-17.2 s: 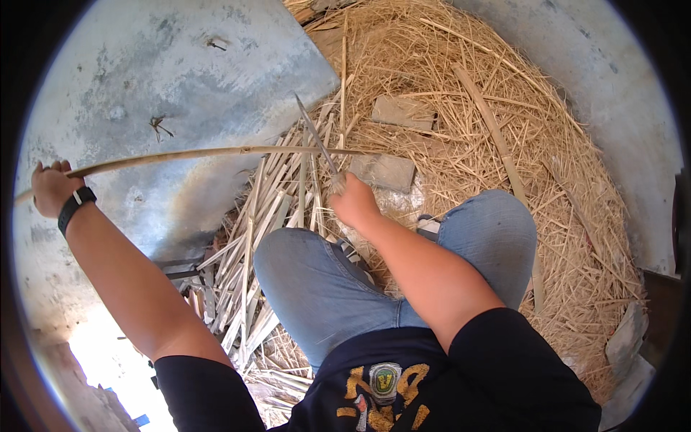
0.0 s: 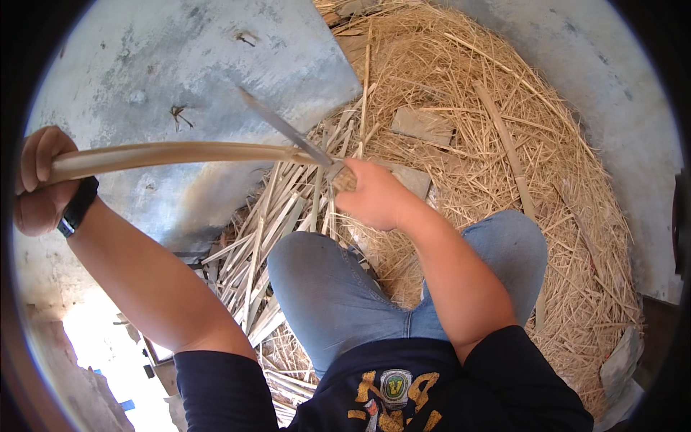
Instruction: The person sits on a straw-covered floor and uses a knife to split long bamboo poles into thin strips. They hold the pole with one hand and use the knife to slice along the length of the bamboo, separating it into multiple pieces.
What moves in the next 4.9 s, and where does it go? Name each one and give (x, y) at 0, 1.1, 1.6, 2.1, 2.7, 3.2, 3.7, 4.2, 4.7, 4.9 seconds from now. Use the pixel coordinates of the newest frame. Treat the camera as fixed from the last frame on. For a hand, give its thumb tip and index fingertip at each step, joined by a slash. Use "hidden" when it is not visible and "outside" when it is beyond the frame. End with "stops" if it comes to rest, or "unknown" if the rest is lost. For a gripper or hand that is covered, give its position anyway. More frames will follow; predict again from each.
long knife with wooden handle: (300, 141) (343, 159) (300, 154) (307, 148) (281, 141) (302, 140) (281, 143) (310, 141) (277, 143) (300, 142)
right hand: (340, 201)/(336, 172) (346, 202)/(353, 189) (325, 205)/(330, 184) (318, 200)/(328, 191) (303, 204)/(308, 193) (309, 199)/(315, 191) (306, 202)/(316, 192) (322, 194)/(330, 182) (308, 200)/(316, 187) (313, 200)/(320, 188)

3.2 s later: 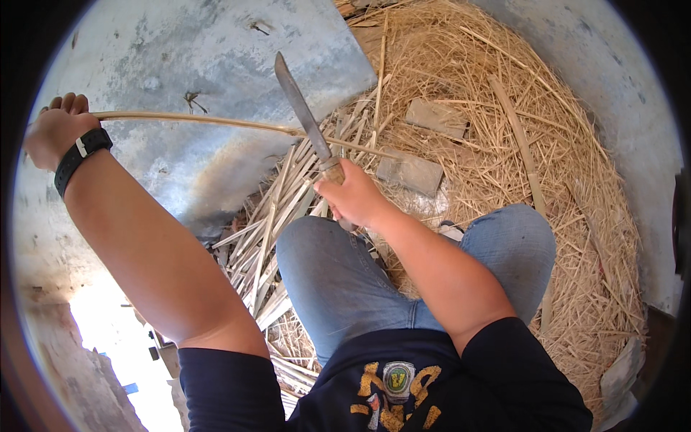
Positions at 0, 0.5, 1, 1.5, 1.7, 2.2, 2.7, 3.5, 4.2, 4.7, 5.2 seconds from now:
long knife with wooden handle: (310, 126) (289, 130) (319, 127) (286, 130) (308, 129) (311, 126) (289, 126) (292, 141) (348, 148) (384, 139) (431, 83)
long flat bamboo strip: (227, 121) (225, 120) (227, 119) (217, 121) (219, 120) (210, 119) (205, 122) (221, 140) (219, 144) (179, 175) (148, 358)
right hand: (316, 184)/(322, 177) (313, 187)/(323, 178) (329, 180)/(337, 169) (315, 186)/(324, 173) (320, 186)/(328, 174) (329, 183)/(335, 173) (320, 188)/(322, 170) (334, 194)/(338, 176) (349, 189)/(355, 179) (371, 171)/(377, 167) (439, 122)/(447, 123)

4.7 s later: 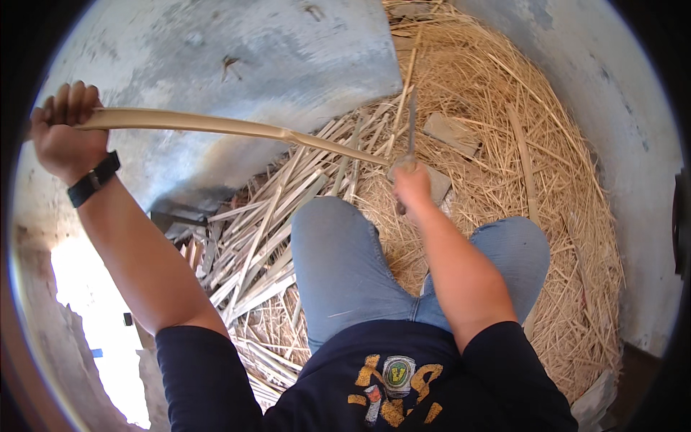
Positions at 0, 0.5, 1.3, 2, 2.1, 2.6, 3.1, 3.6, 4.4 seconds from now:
long knife with wooden handle: (411, 144) (469, 102) (474, 112) (490, 113) (498, 118) (490, 118) (482, 117) (480, 115) (470, 112)
long flat bamboo strip: (221, 125) (132, 313) (221, 348) hidden hidden hidden hidden hidden hidden
right hand: (395, 170)/(400, 168) (469, 136)/(476, 138) (472, 134)/(477, 136) (492, 134)/(494, 137) (498, 137)/(501, 140) (492, 137)/(495, 142) (483, 136)/(488, 140) (481, 134)/(484, 138) (473, 135)/(477, 137)

